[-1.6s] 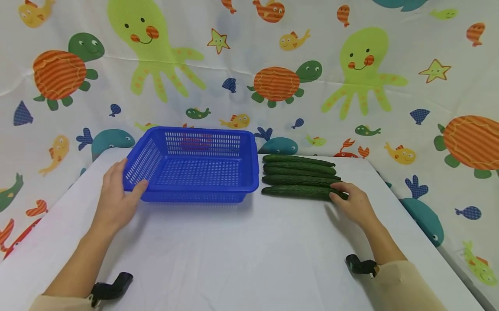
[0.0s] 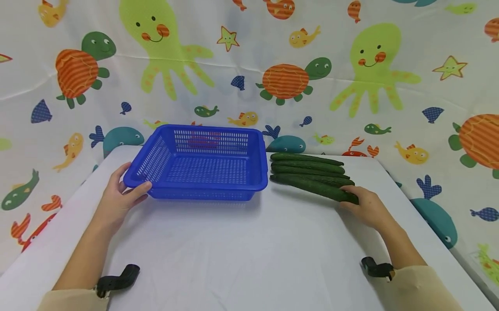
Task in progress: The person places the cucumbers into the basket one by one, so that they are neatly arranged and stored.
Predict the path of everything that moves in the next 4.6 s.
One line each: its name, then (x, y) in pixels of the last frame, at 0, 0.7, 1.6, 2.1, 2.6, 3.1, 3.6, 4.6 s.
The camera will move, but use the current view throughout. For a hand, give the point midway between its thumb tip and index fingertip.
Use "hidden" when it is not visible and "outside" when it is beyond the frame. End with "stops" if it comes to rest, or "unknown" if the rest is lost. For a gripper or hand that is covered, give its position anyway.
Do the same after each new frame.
green cucumber: (317, 187) (318, 166) (286, 158) (259, 158) (239, 155) (224, 150) (205, 158) (204, 172)
right hand: (336, 197) (336, 177) (306, 168) (281, 166) (262, 159) (246, 154) (228, 160) (213, 170)

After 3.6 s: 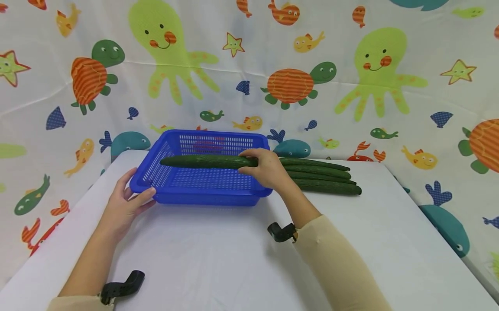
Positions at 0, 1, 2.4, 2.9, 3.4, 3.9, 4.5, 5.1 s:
green cucumber: (211, 162) (210, 176) (213, 180) (211, 183) stops
right hand: (234, 163) (219, 174) (224, 181) (224, 184) (219, 182) (220, 163) (245, 146) (276, 147)

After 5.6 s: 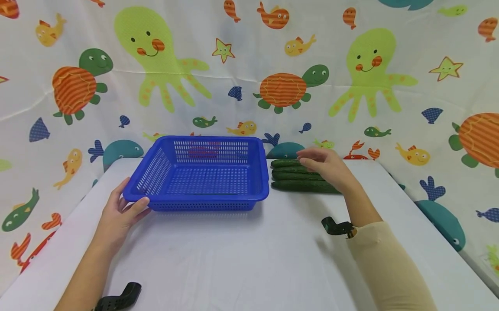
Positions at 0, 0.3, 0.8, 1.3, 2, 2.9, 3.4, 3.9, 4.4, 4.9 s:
green cucumber: (312, 186) (312, 186) (312, 186) (312, 186) (308, 185) (307, 187) (308, 171) (298, 158) (283, 153) (263, 153)
right hand: (295, 158) (310, 161) (325, 167) (332, 175) (323, 187) (322, 192) (325, 182) (317, 167) (301, 162) (284, 161)

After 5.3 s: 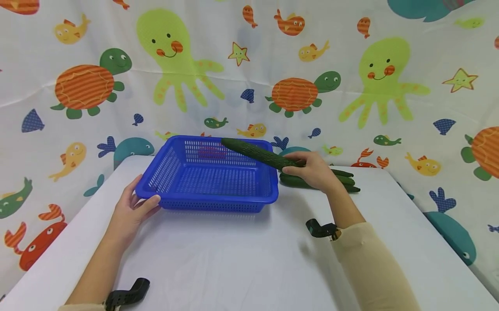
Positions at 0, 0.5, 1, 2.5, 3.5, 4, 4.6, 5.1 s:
green cucumber: (261, 155) (242, 157) (224, 160) (212, 187) (216, 188) stops
right hand: (280, 163) (260, 164) (240, 163) (224, 187) (224, 174) (227, 163) (248, 160) (269, 162)

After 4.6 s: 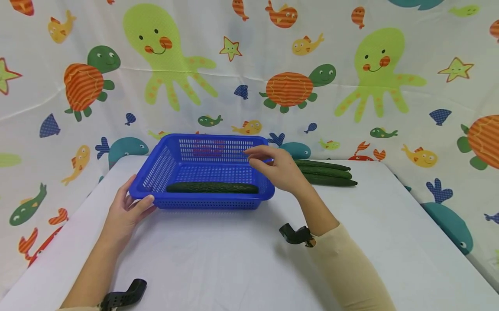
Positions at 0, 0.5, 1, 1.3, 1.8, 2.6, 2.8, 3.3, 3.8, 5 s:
right hand: (243, 158) (264, 159) (280, 156) (292, 155) (305, 152) (333, 154) (336, 158) (339, 171) (334, 178) (329, 189)

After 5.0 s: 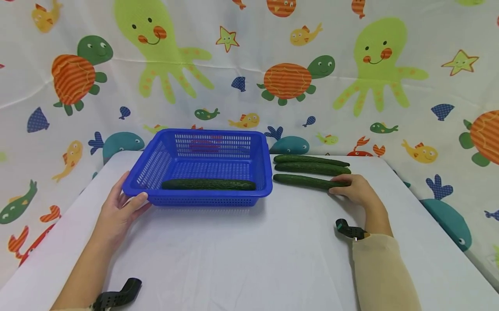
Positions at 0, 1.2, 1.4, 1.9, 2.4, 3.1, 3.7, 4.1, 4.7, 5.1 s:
green cucumber: (312, 182) (314, 154) (307, 148) (291, 136) (269, 134) (233, 138) (215, 153) (207, 157) (207, 170) (206, 174)
right hand: (327, 186) (330, 165) (323, 159) (310, 145) (288, 141) (255, 142) (234, 152) (223, 156) (220, 167) (219, 172)

